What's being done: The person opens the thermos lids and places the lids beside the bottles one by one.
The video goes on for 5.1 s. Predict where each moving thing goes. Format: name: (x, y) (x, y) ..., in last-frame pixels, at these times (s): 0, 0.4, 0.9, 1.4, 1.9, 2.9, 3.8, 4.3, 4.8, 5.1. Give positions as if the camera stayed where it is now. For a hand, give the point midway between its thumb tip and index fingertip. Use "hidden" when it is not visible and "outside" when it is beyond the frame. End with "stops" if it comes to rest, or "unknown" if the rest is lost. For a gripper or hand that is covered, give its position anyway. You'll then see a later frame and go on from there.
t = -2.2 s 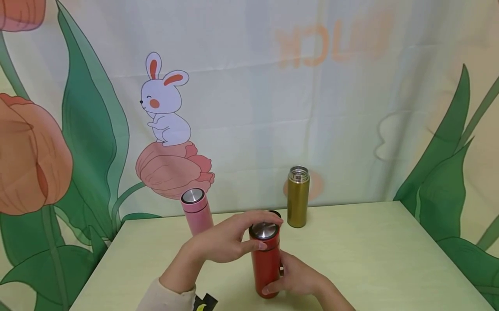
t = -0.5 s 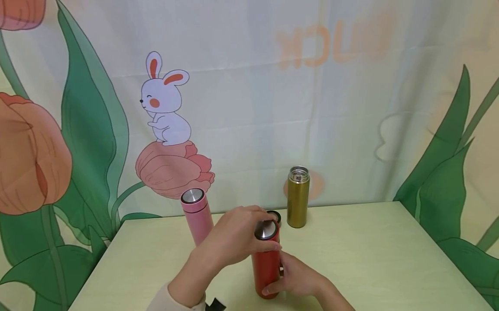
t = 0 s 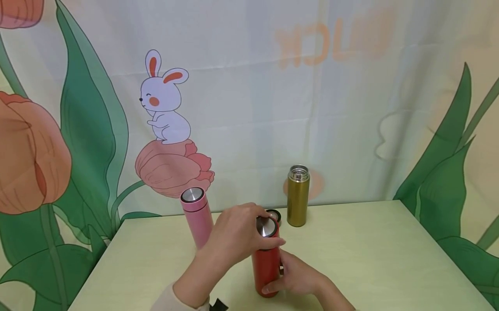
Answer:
left hand: (268, 223) (267, 223) (265, 224) (266, 223) (266, 224) (269, 225) (270, 224) (269, 219) (267, 216) (265, 213)

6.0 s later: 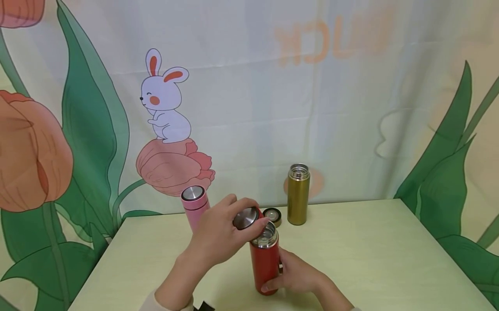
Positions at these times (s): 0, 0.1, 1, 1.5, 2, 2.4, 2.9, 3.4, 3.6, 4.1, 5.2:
red thermos lid with steel top: (248, 219) (245, 219) (233, 227) (227, 238) (226, 251) (228, 259) (226, 265) (226, 273) (225, 276) (226, 278) (233, 267)
left hand: (256, 211) (254, 210) (235, 221) (230, 225) (231, 240) (229, 247) (228, 251) (228, 256) (228, 262) (229, 264) (232, 255)

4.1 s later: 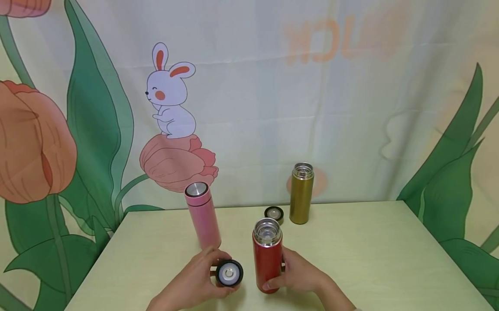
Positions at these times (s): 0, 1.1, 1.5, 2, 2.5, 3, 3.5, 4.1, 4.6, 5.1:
red thermos bottle: (268, 259) (271, 255) (283, 245) (300, 234) (311, 226) (312, 217) (310, 216) stops
red thermos lid with steel top: (228, 275) (235, 264) (246, 258) (263, 250) (274, 245) (279, 243) stops
left hand: (231, 262) (234, 253) (243, 247) (259, 239) (269, 233) (273, 232) stops
right hand: (255, 254) (255, 249) (266, 240) (281, 230) (291, 221) (294, 213) (293, 211) (291, 212) (291, 215) (294, 218)

